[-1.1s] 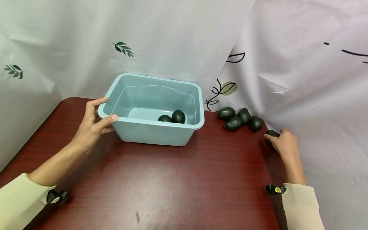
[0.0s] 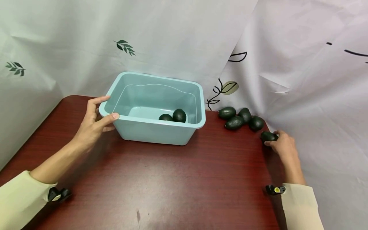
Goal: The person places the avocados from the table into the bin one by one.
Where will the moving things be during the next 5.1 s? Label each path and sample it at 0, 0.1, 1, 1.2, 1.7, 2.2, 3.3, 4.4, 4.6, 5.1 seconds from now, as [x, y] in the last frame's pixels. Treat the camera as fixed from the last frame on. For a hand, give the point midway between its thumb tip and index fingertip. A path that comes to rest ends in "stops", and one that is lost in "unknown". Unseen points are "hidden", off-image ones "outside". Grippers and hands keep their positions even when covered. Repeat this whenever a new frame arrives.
dark green avocado: [270, 138] [269, 137] [268, 128] [267, 126] [261, 121] [254, 117] [238, 110] [222, 97] [221, 96] [213, 95]
right hand: [272, 139] [273, 139] [267, 131] [266, 128] [261, 122] [252, 118] [238, 111] [221, 97] [220, 96] [211, 95]

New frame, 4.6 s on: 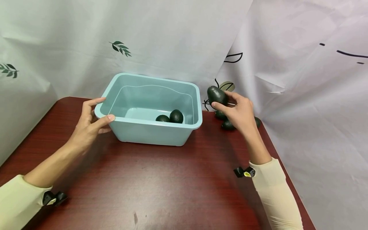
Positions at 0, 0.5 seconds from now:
dark green avocado: [217, 96] [209, 96]
right hand: [216, 97] [207, 96]

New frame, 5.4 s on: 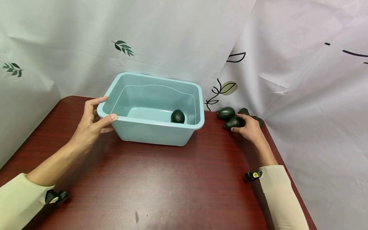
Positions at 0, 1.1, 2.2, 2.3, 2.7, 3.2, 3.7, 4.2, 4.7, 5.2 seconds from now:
dark green avocado: [233, 123] [232, 124] [229, 117] [229, 117] [227, 114] [224, 112] [222, 111] [221, 110] [219, 108] [213, 100]
right hand: [233, 121] [233, 124] [231, 117] [230, 116] [228, 114] [226, 112] [224, 111] [223, 110] [221, 107] [216, 101]

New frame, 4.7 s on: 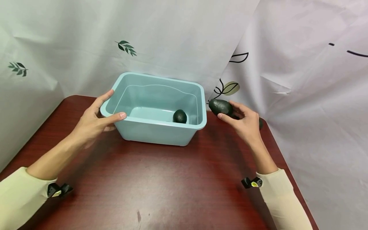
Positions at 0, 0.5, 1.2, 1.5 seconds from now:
dark green avocado: [221, 108] [216, 101] [200, 100] [196, 101]
right hand: [223, 107] [219, 101] [202, 100] [197, 101]

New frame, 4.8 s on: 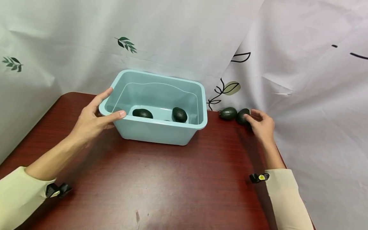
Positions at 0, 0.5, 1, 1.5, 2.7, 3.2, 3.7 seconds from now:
dark green avocado: hidden hidden [255, 123] [256, 123] [259, 121] [257, 114] [252, 109]
right hand: [248, 112] [251, 113] [255, 116] [257, 119] [260, 120] [259, 113] [253, 108]

